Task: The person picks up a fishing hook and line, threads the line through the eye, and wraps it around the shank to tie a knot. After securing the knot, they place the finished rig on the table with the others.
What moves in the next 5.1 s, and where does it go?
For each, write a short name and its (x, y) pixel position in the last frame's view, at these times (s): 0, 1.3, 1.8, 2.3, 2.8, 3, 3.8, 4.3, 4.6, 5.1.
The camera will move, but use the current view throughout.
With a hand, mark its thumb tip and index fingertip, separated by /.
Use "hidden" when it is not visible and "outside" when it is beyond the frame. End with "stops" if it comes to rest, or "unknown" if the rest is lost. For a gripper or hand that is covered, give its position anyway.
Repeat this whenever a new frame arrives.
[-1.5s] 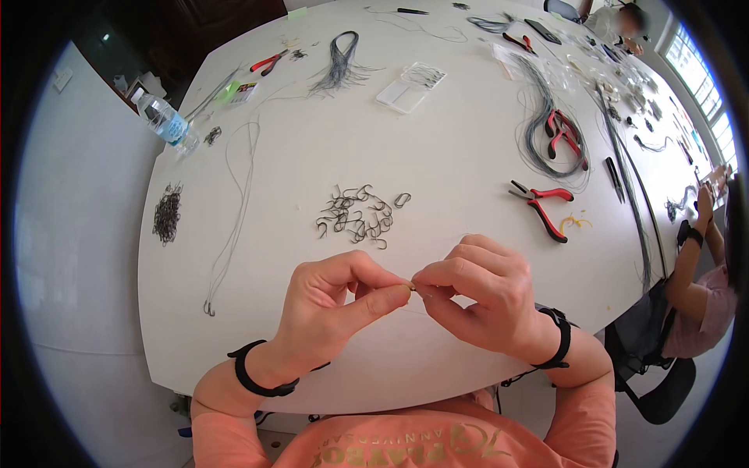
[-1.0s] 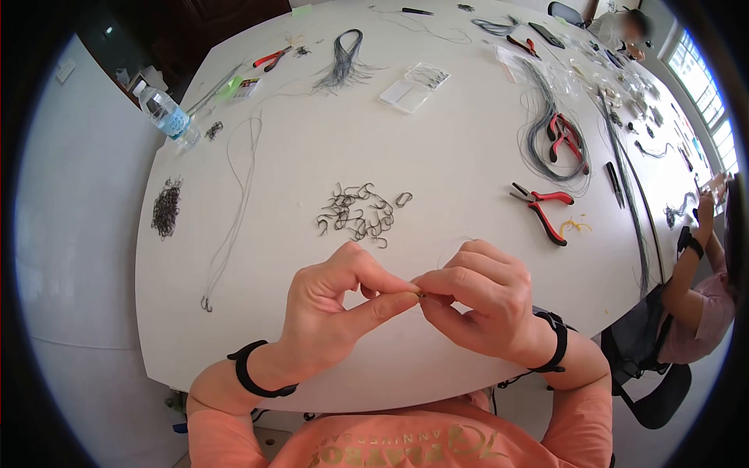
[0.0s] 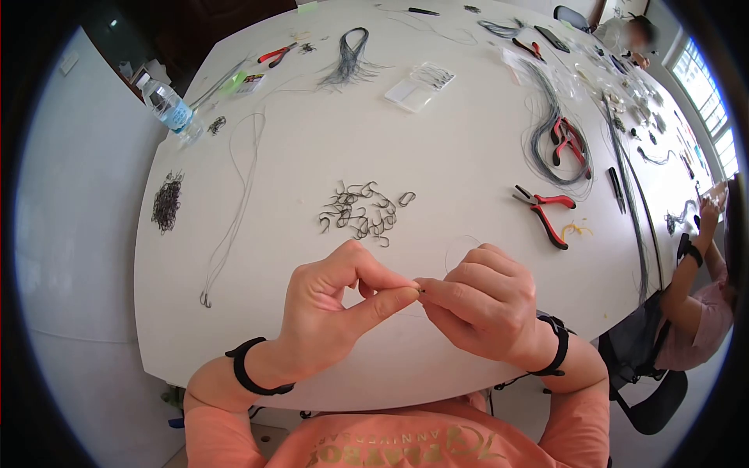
small dark metal fishing hook: (420, 290) (423, 289) (415, 279) (418, 289) (417, 288) (416, 286) (423, 304) (423, 308) (425, 310) (430, 315)
thin gray fishing line: (427, 292) (429, 294) (427, 287) (425, 289) (425, 290) (427, 291) (435, 307) (429, 307) (433, 311) (441, 320)
left hand: (409, 298)/(403, 294) (410, 291)/(405, 290) (397, 279)/(400, 281) (404, 288)/(404, 289) (407, 290)/(402, 290) (407, 288)/(402, 286) (408, 303)/(409, 303) (411, 312)/(408, 310) (413, 319)/(408, 316) (421, 320)/(414, 319)
right hand: (429, 288)/(425, 289) (439, 292)/(444, 291) (445, 293)/(448, 294) (432, 292)/(436, 285) (442, 289)/(445, 291) (444, 292)/(451, 297) (429, 296)/(435, 287) (430, 304)/(441, 305) (429, 298)/(438, 296) (432, 298)/(443, 294)

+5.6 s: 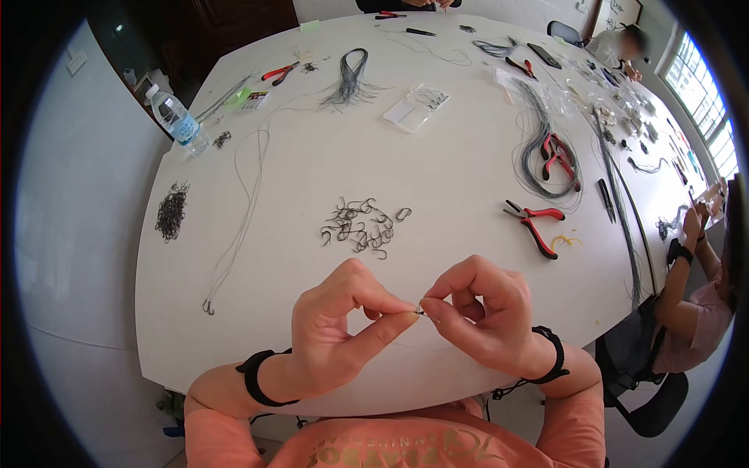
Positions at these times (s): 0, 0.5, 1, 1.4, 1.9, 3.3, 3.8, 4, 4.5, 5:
small dark metal fishing hook: (419, 312) (413, 301) (412, 299) (411, 292) (419, 301) (427, 313) (430, 321) (428, 321) (417, 298) (415, 295)
thin gray fishing line: (426, 314) (421, 301) (420, 302) (423, 298) (426, 307) (437, 340) (449, 341) (450, 342) (426, 304) (426, 294)
left hand: (411, 321)/(404, 315) (404, 313)/(402, 307) (402, 307)/(400, 304) (393, 293)/(397, 293) (401, 302)/(403, 303) (412, 312)/(407, 314) (417, 321)/(418, 320) (415, 318)/(417, 317) (406, 304)/(399, 302) (404, 302)/(401, 295)
right hand: (423, 304)/(437, 300) (425, 297)/(439, 295) (422, 307)/(427, 308) (427, 313)/(425, 313) (445, 300)/(436, 296) (433, 302)/(442, 298) (428, 308)/(435, 304) (434, 313)/(440, 312) (440, 311)/(445, 311) (424, 300)/(428, 295)

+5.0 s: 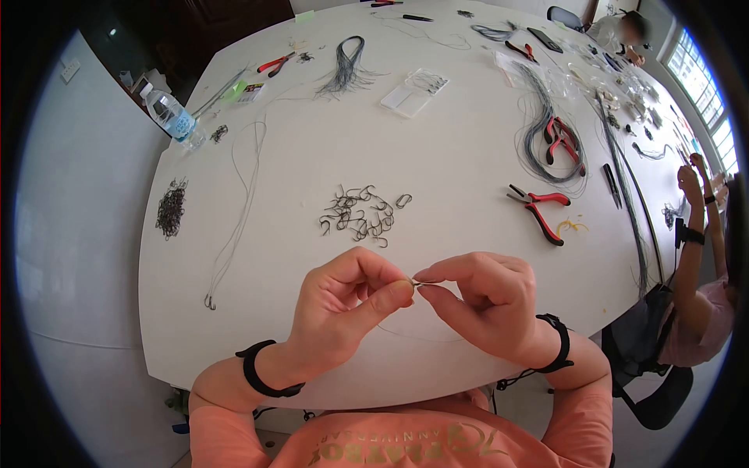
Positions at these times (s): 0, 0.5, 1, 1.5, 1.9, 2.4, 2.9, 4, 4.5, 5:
thin gray fishing line: (426, 283) (426, 281) (427, 274) (437, 276) (438, 286) (432, 288) (437, 292) (438, 295) (430, 300) (437, 323)
right hand: (425, 290)/(428, 285) (442, 277)/(441, 273) (446, 277)/(451, 269) (467, 275)/(473, 273) (446, 295)/(444, 259) (443, 290)/(443, 281) (446, 296)/(451, 287) (441, 304)/(443, 286) (443, 299)/(448, 296) (443, 296)/(447, 292)

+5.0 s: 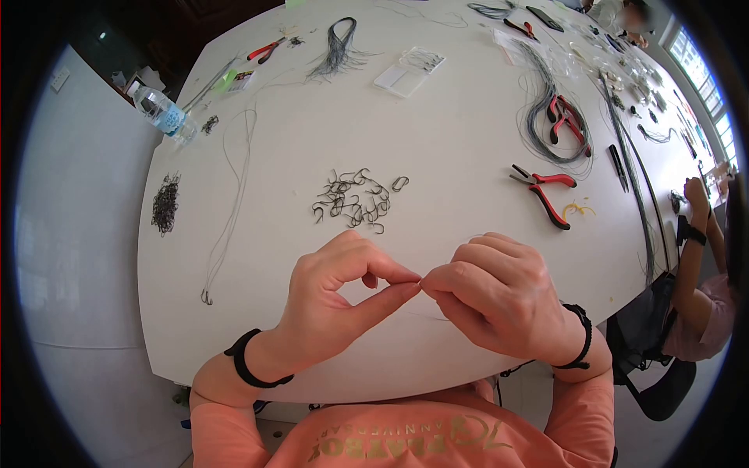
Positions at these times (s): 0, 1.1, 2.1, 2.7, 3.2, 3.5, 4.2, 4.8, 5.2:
small dark metal fishing hook: (420, 282) (415, 283) (406, 271) (405, 270) (413, 277) (418, 284) (415, 287) (406, 271) (415, 277)
thin gray fishing line: (435, 317) (428, 276) (414, 271) (417, 274) (424, 317) (426, 288) (421, 280) (415, 276) (418, 281)
left hand: (410, 291)/(409, 283) (402, 288)/(397, 286) (390, 276)/(384, 278) (390, 269)/(386, 271) (391, 275)/(395, 276) (395, 284)/(396, 283) (399, 291)/(395, 292) (390, 272)/(392, 269) (393, 277)/(400, 272)
right hand: (441, 288)/(445, 285) (447, 270)/(453, 265) (419, 278)/(417, 275) (430, 286)/(422, 286) (445, 288)/(432, 275) (437, 279)/(437, 275) (421, 288)/(430, 287) (431, 290)/(425, 288) (438, 292)/(427, 289)

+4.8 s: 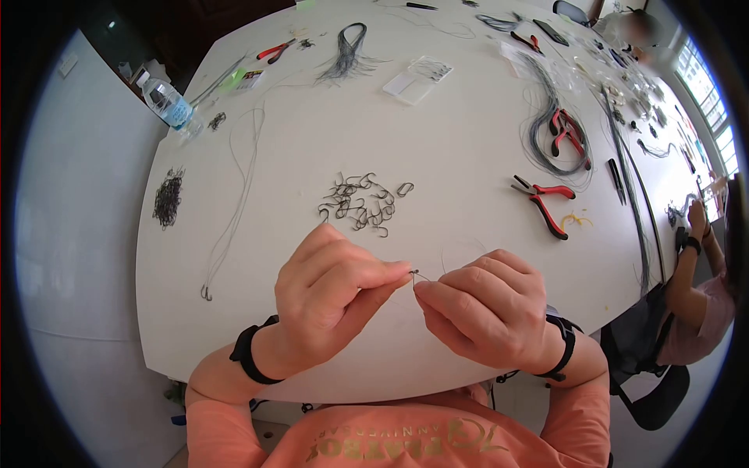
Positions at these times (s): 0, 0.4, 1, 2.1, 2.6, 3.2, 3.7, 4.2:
thin gray fishing line: (421, 277) (424, 283) (428, 279) (432, 275) (434, 276) (414, 310) stops
right hand: (436, 292)/(431, 288) (442, 294)/(433, 289) (436, 291)/(429, 283) (446, 290)/(428, 280) (433, 280)/(434, 268) (437, 278)/(440, 281) stops

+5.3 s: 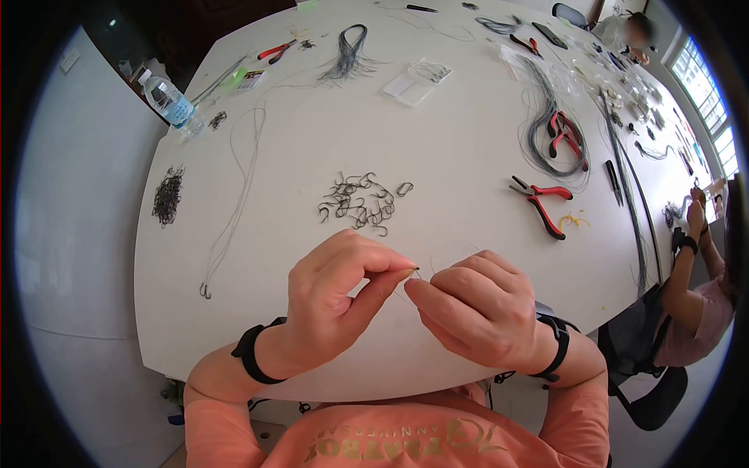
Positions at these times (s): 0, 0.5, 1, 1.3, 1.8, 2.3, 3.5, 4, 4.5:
small dark metal fishing hook: (415, 268) (423, 279) (428, 284) (428, 286) (428, 284) (426, 288) (429, 300) (427, 297) (423, 289)
thin gray fishing line: (419, 276) (438, 322) (436, 322) (437, 322) (438, 324) (437, 329) (454, 331) (447, 315) (437, 302)
left hand: (397, 266)/(399, 264) (410, 281)/(411, 277) (412, 285)/(413, 279) (414, 285)/(413, 280) (413, 284)/(413, 279) (412, 289)/(409, 288) (416, 295)/(417, 300) (408, 294)/(412, 299) (406, 286)/(409, 289)
right hand: (431, 290)/(415, 285) (434, 278)/(439, 271) (436, 273)/(448, 269) (441, 272)/(446, 270) (440, 274)/(448, 270) (435, 283)/(440, 276) (432, 288)/(437, 291) (432, 287)/(438, 287) (437, 289)/(444, 283)

